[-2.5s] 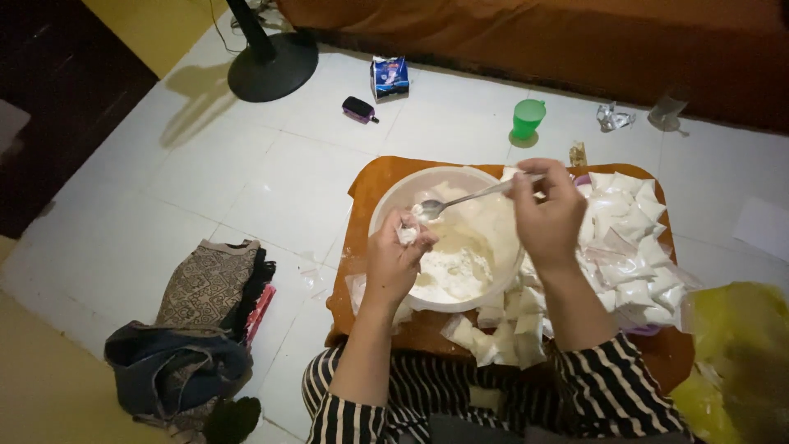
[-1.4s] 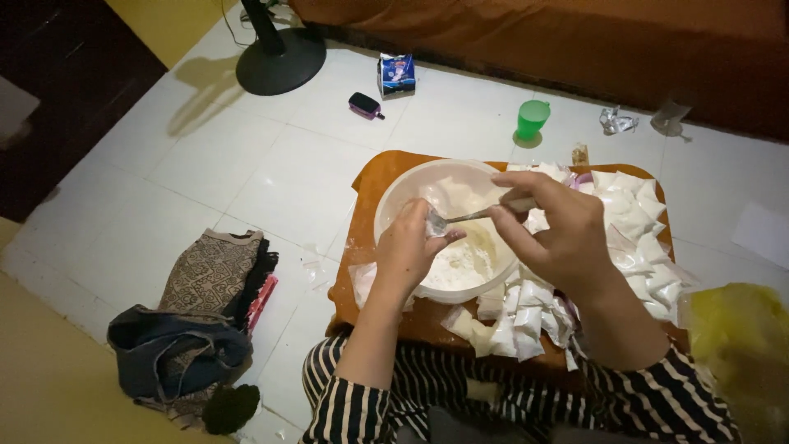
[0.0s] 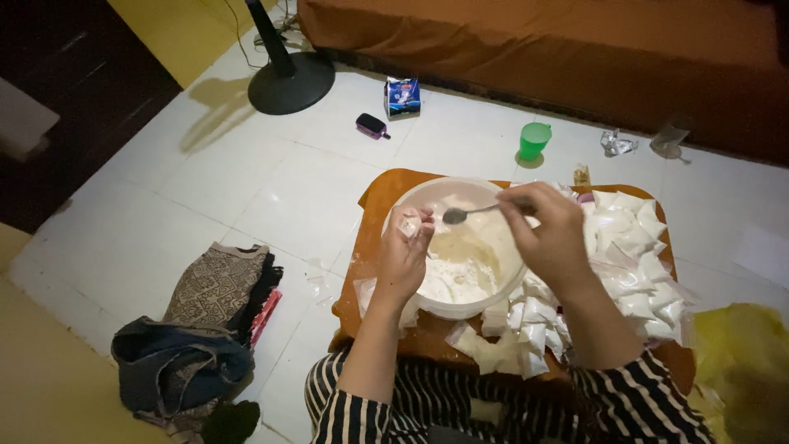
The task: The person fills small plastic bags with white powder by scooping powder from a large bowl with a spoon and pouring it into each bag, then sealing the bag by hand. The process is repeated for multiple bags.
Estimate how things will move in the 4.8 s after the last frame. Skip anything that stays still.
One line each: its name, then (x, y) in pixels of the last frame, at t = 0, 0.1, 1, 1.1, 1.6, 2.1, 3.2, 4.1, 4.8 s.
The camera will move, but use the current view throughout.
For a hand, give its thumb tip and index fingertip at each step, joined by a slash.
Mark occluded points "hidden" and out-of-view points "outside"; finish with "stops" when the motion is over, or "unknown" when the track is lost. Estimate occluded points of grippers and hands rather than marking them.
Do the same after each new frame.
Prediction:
long metal spoon: (487, 208) (478, 218) (476, 258) (475, 262) (472, 271) (465, 222) (535, 188) (501, 215) (464, 228)
small plastic bag of white powder: (411, 226) (419, 227) (434, 241) (434, 241) (434, 241) (427, 237) (436, 237) (432, 233) (434, 244)
left hand: (433, 220)/(429, 215) (441, 221)/(433, 215) (465, 261)/(442, 240) (466, 262)/(442, 242) (466, 259)/(444, 243) (465, 258)/(438, 233) (464, 252)/(436, 235) (460, 238)/(436, 239) (470, 263)/(440, 243)
right hand: (503, 203)/(501, 199) (487, 212)/(482, 206) (475, 237)/(468, 235) (474, 240)/(471, 239) (469, 250)/(469, 248) (475, 205)/(474, 207) (585, 163)/(577, 159) (542, 208)/(533, 212) (468, 210)/(470, 210)

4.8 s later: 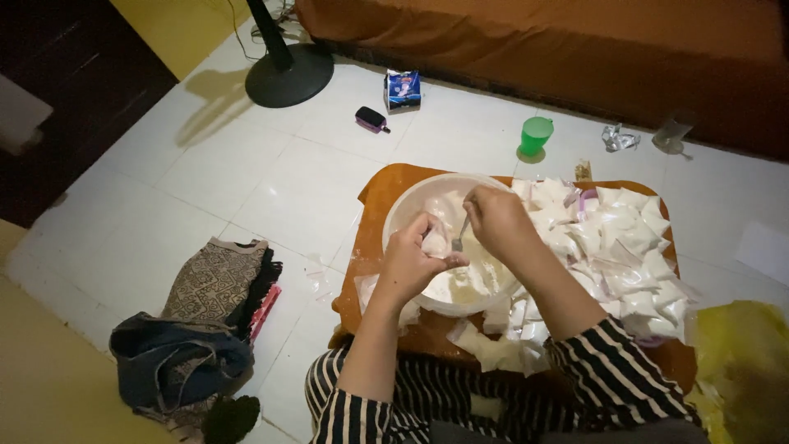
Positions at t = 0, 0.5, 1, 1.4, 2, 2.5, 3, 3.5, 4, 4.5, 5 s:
long metal spoon: (465, 226) (471, 257) (469, 261) (467, 217) (537, 187) (530, 186) (498, 205) (464, 232) (471, 229) (499, 183) (464, 240)
small plastic bag of white powder: (435, 242) (427, 242) (432, 240) (434, 239) (436, 240) (439, 236) (439, 234) (437, 234) (433, 229) (425, 222) (423, 223)
left hand: (471, 262)/(441, 241) (458, 262)/(443, 238) (465, 264)/(447, 226) (466, 253)/(446, 231) (467, 253)/(439, 240) (465, 244)/(446, 240) (464, 244)/(446, 236) (463, 238)/(443, 234) (460, 232)/(438, 226) (448, 226)/(435, 222) (448, 228)/(436, 222)
right hand: (469, 207)/(470, 207) (471, 239)/(471, 238) (471, 237)/(470, 244) (479, 203)/(478, 202) (586, 167)/(583, 163) (584, 160)/(580, 155) (533, 178)/(525, 173) (465, 233)/(456, 236) (497, 227)/(490, 235) (527, 165)/(523, 166) (475, 221)/(470, 221)

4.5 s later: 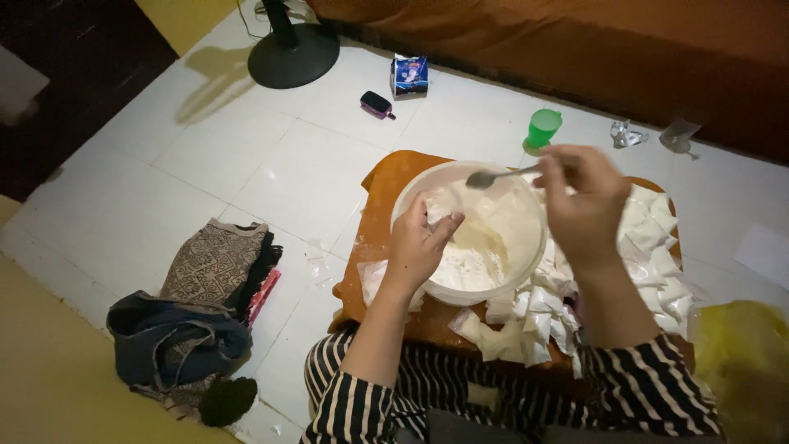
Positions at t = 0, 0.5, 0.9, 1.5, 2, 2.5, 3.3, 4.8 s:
long metal spoon: (518, 171) (474, 230) (471, 232) (514, 184) (555, 173) (542, 177) (484, 219) (534, 188)
small plastic bag of white powder: (439, 208) (437, 210) (438, 211) (440, 211) (451, 212) (453, 217) (447, 224) (429, 215)
left hand: (463, 214)/(449, 210) (463, 215)/(450, 209) (466, 214)/(451, 205) (467, 214)/(449, 208) (470, 221)/(445, 221) (473, 224)/(448, 224) (477, 233)/(454, 222) (455, 215)/(447, 214)
right hand: (549, 153)/(544, 155) (486, 211)/(480, 211) (484, 226)/(481, 220) (551, 171)/(544, 165) (610, 159)/(604, 149) (598, 157)/(592, 148) (508, 211)/(492, 208) (571, 171)/(569, 171)

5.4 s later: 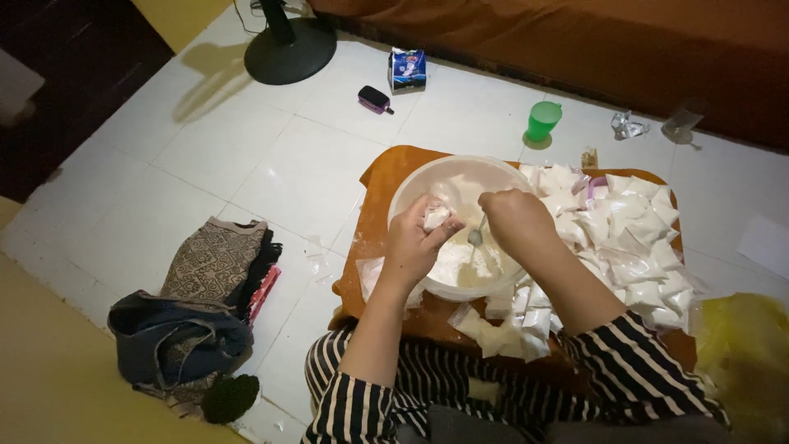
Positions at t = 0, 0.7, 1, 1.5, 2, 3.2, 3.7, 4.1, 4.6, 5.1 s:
long metal spoon: (482, 222) (484, 243) (485, 243) hidden hidden hidden hidden hidden hidden hidden
small plastic bag of white powder: (435, 216) (438, 218) (437, 218) (440, 213) (444, 216) (464, 222) stops
left hand: (468, 220)/(452, 216) (470, 221)/(448, 220) (471, 219)/(446, 217) (470, 217)/(444, 215) (463, 228)/(443, 211) (452, 210)/(457, 212) stops
right hand: (496, 207)/(490, 212) (501, 222)/(501, 232) (504, 223)/(502, 232) (481, 191)/(475, 188) (455, 226)/(450, 217) (483, 208)/(478, 211) (482, 215)/(481, 198) (483, 212)/(483, 206) (483, 213)/(487, 201) (482, 214)/(489, 190)

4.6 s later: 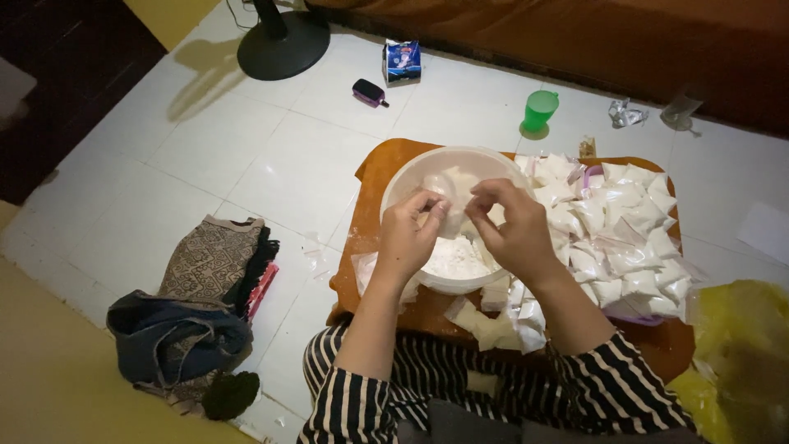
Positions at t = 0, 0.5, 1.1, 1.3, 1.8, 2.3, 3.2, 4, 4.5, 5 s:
small plastic bag of white powder: (454, 216) (454, 215) (455, 216) (454, 215) (457, 221) (455, 217) (457, 212) (641, 224) (627, 257) hidden
left hand: (443, 205)/(448, 208) (439, 201)/(446, 206) (442, 202)/(445, 208) (443, 204)/(446, 209) (448, 214)/(451, 215) (446, 209)/(446, 209) (439, 204)/(443, 205) (444, 203)/(443, 203) (446, 198)/(441, 197) (395, 196)/(388, 186)
right hand: (471, 207)/(474, 195) (470, 208)/(476, 183) (475, 206)/(473, 186) (470, 206)/(466, 183) (468, 211)/(467, 198) (467, 208)/(470, 200) (477, 200)/(480, 188) (681, 204)/(666, 198) (653, 243)/(642, 235) (476, 220)/(470, 215)

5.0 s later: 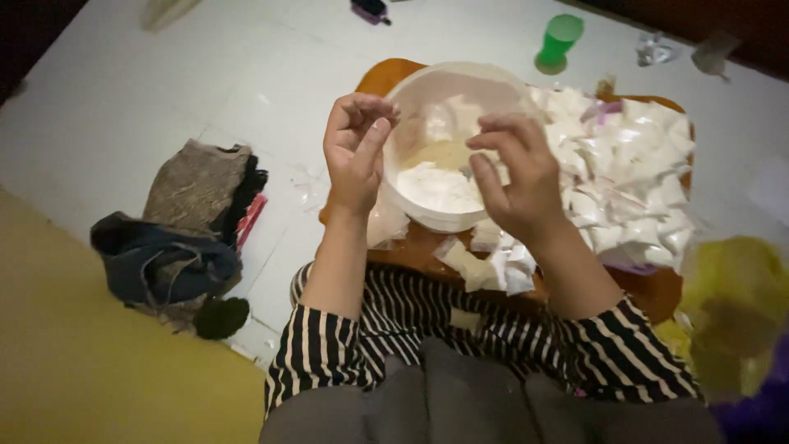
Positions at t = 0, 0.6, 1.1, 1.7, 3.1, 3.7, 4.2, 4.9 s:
bunch of empty clear plastic bags: (386, 223) (378, 216) (379, 224) (352, 226) (335, 221) (349, 217) stops
small empty clear plastic bag: hidden hidden hidden hidden (384, 206) (399, 162) (429, 133) (446, 131)
left hand: (384, 116)/(376, 103) (372, 230)/(367, 179) (371, 225)/(366, 203) (346, 238)/(336, 217) (365, 232)/(352, 209) (365, 225)/(350, 206) (336, 188)/(323, 175) (431, 130)/(434, 126)
right hand: (476, 149)/(469, 143) (455, 159)/(454, 153) (459, 150)/(456, 143) (389, 205)/(385, 200) (386, 173)/(387, 177) (427, 138)/(424, 144) (461, 119)/(457, 123) (479, 111)/(471, 105)

